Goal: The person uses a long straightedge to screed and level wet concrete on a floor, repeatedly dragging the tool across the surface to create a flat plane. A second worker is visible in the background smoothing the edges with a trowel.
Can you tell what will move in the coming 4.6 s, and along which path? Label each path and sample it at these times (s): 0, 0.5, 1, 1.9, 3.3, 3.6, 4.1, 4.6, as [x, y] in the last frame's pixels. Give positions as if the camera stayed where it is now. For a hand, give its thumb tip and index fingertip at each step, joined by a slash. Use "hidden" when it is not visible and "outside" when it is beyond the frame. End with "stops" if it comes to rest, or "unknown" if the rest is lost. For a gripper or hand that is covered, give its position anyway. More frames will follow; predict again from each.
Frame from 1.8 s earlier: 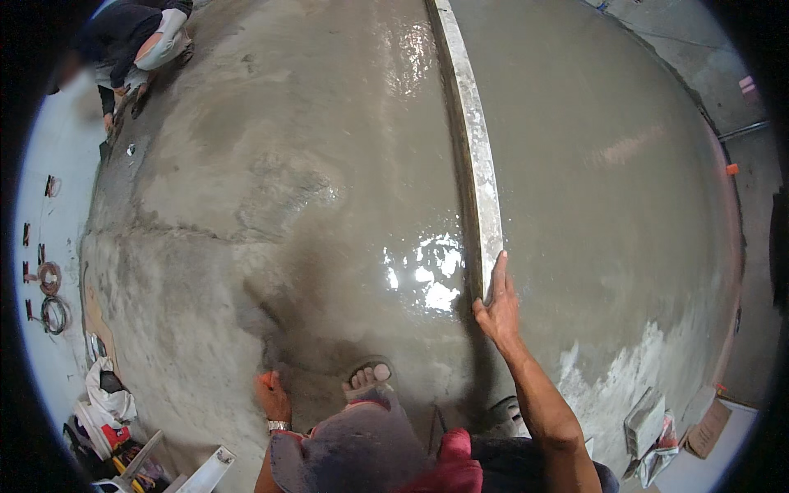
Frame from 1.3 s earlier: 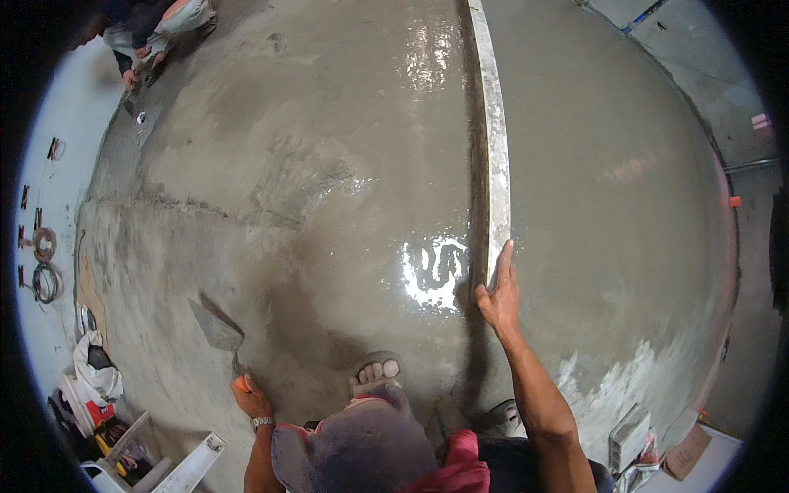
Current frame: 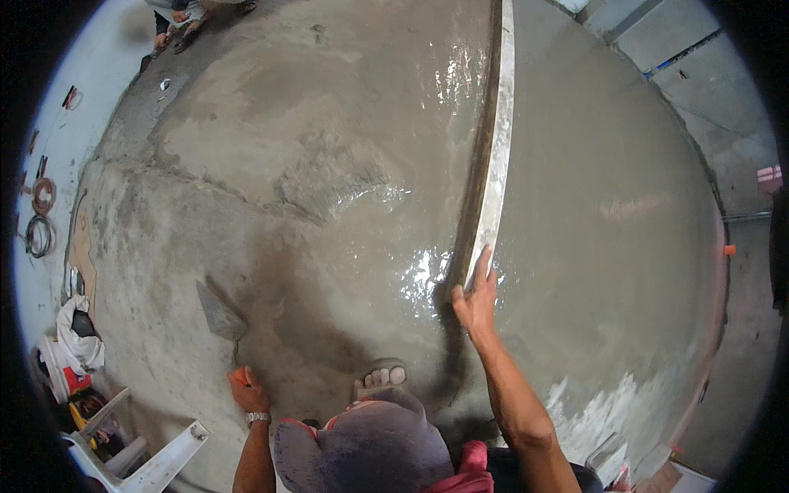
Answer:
long aluminum straightedge: [501, 138] [492, 133] [481, 110] [470, 89] [435, 58] [430, 54] [418, 57] [482, 80]
pointed trowel with orange handle: [229, 333] [232, 333] [234, 333] [247, 329] [245, 317] [246, 315] [246, 330] [248, 328]
left hand: [246, 368]/[240, 372] [249, 368]/[240, 372] [253, 368]/[237, 368] [261, 369]/[244, 367] [270, 367]/[265, 366] [271, 367]/[270, 370] [269, 369]/[268, 369] [264, 364]/[262, 367]
right hand: [460, 292]/[495, 250] [444, 292]/[480, 251] [428, 281]/[462, 237] [399, 263]/[432, 220] [333, 245]/[369, 205] [322, 236]/[359, 197] [317, 219]/[354, 183] [439, 259]/[472, 211]

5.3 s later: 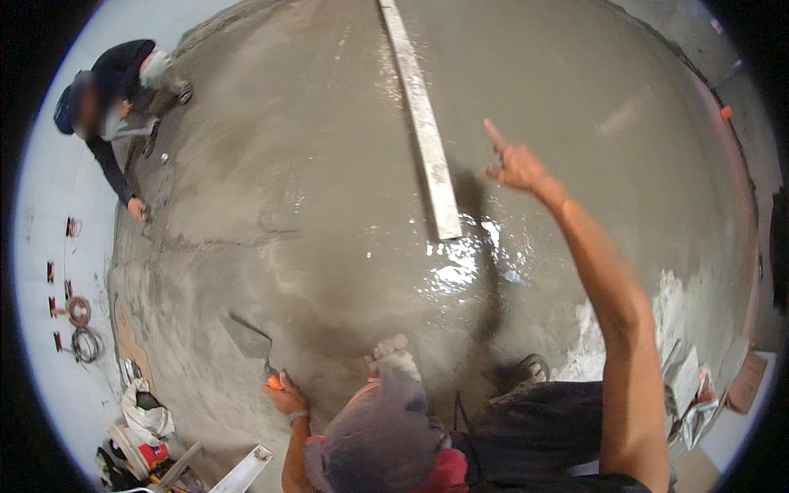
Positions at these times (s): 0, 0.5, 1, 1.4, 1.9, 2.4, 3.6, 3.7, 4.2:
pointed trowel with orange handle: [259, 351] [389, 339] [445, 308] [327, 284] [352, 352] [266, 265] [323, 278] [296, 242] [256, 218]
left hand: [279, 374]/[274, 382] [378, 351]/[370, 344] [424, 328]/[408, 327] [306, 304]/[294, 303] [348, 351]/[340, 339] [238, 269]/[236, 264] [301, 265]/[304, 258] [276, 237]/[275, 230] [238, 208]/[229, 194]
right hand: [483, 172]/[489, 120] [551, 139]/[566, 118] [582, 158]/[597, 141] [572, 153]/[585, 136] [529, 143]/[540, 121] [570, 140]/[585, 112] [595, 222]/[612, 155] [597, 195]/[614, 132] [545, 206]/[558, 181]

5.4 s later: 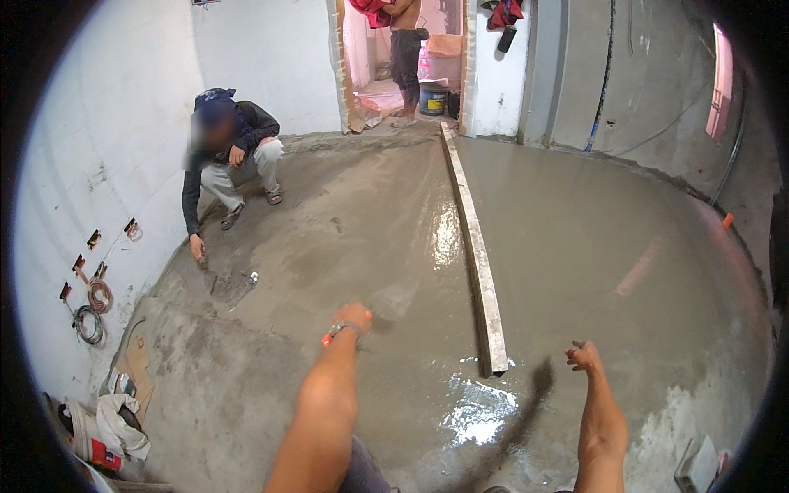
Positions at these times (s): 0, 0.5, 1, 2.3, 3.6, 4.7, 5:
left hand: [368, 318]/[360, 316] [377, 320]/[369, 315] [377, 322]/[370, 314] [372, 321]/[359, 307] [357, 317]/[346, 302] [368, 322]/[356, 309] [370, 323]/[357, 311]
right hand: [567, 353]/[575, 344] [570, 356]/[578, 347] [568, 352]/[575, 342] [553, 344]/[561, 338] [538, 331]/[536, 327] [537, 330]/[537, 326] [544, 333]/[543, 328]

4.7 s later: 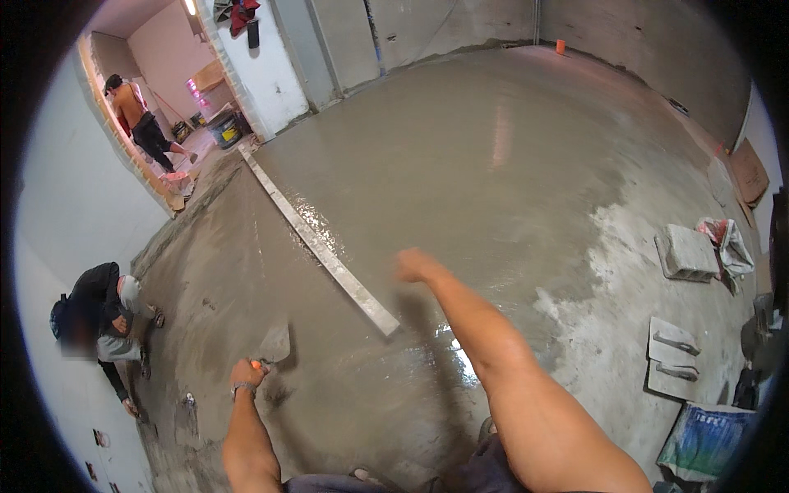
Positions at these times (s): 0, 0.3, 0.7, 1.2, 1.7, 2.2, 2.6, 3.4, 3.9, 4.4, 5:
pointed trowel with orange handle: [271, 351] [273, 351] [274, 350] [270, 350] [279, 244] [534, 220] [603, 238] [529, 228] [528, 244] [532, 255] [540, 277]
left hand: [268, 371]/[253, 367] [268, 371]/[254, 369] [269, 370]/[254, 368] [268, 369]/[252, 367] [277, 259]/[289, 262] [336, 349]/[324, 329] [275, 423]/[261, 409] [304, 425]/[294, 413] [308, 421]/[298, 412] [316, 416]/[305, 405] [324, 414]/[314, 402]
right hand: [402, 272]/[401, 268] [408, 271]/[407, 267] [422, 268]/[423, 250] [431, 262]/[432, 246] [322, 305]/[327, 285] [537, 262]/[539, 254] [589, 263]/[593, 261] [536, 262]/[539, 255] [530, 284]/[535, 276] [527, 294]/[534, 286] [538, 321]/[545, 312]

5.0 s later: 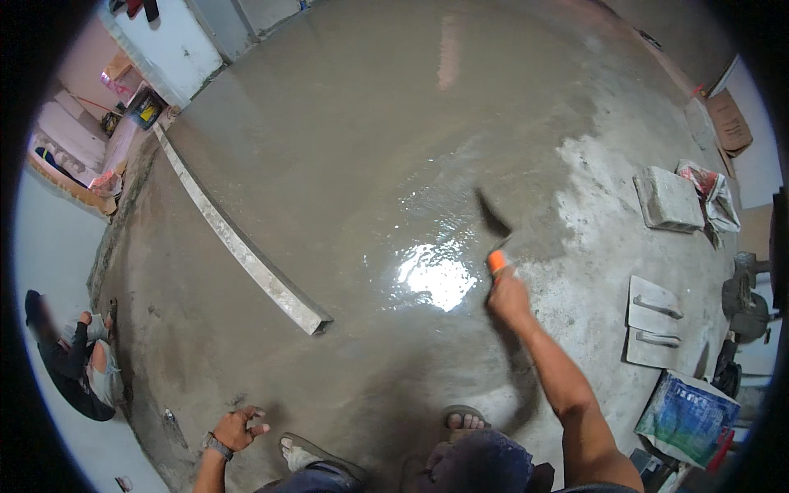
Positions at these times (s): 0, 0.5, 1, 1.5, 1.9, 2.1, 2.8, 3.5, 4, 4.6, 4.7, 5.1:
pointed trowel with orange handle: [497, 232] [562, 231] [571, 210] [538, 251] [449, 337] [532, 307] [401, 287] [451, 280] [393, 328] [472, 322] [437, 336] [377, 368]
left hand: [270, 430]/[259, 415] [271, 427]/[261, 413] [272, 418]/[263, 403] [274, 420]/[264, 405] [285, 415]/[276, 398] [282, 419]/[273, 403] [285, 417]/[275, 403] [309, 317]/[316, 304] [297, 307]/[305, 293] [299, 297]/[300, 285] [300, 299]/[300, 287] [299, 307]/[298, 294]
right hand: [496, 286]/[505, 275] [541, 281]/[553, 273] [552, 250]/[558, 245] [528, 307]/[538, 297] [470, 394]/[479, 378] [518, 372]/[530, 361] [432, 340]/[437, 327] [461, 342]/[475, 328] [423, 379]/[432, 362] [458, 375]/[462, 363] [427, 389]/[432, 377] [375, 422]/[385, 411]

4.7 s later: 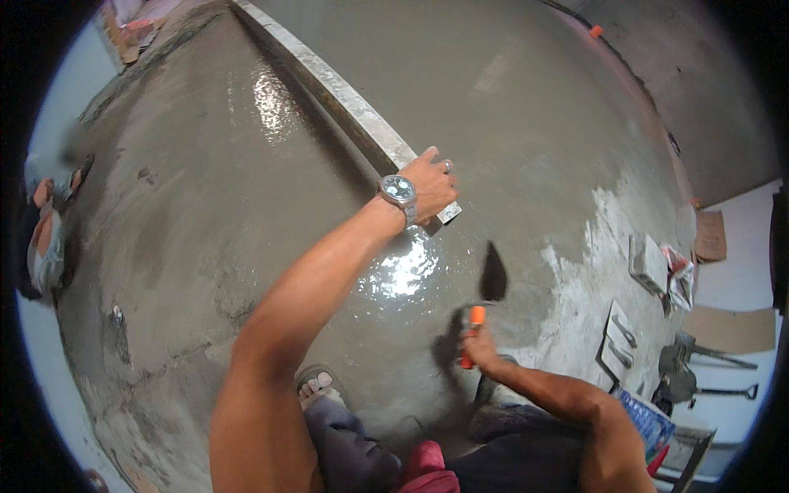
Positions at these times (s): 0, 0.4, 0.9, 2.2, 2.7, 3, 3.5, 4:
long aluminum straightedge: [348, 101] [337, 109] [346, 113] [311, 80] [302, 120] [311, 133] [314, 116] [314, 116]
pointed trowel with orange handle: [489, 290] [446, 303] [358, 332] [535, 306] [537, 250] [550, 229] [557, 224] [557, 240]
left hand: [427, 209]/[436, 198] [422, 216]/[431, 204] [421, 217]/[436, 202] [435, 222]/[434, 221] [386, 262]/[399, 258] [381, 279]/[395, 272] [273, 133]/[257, 118] [274, 189]/[266, 177]
right hand: [467, 337]/[471, 327] [428, 359]/[439, 349] [342, 383]/[358, 368] [544, 365]/[550, 353] [540, 296]/[544, 297] [542, 266]/[545, 269] [543, 261]/[546, 262] [547, 282]/[551, 280]

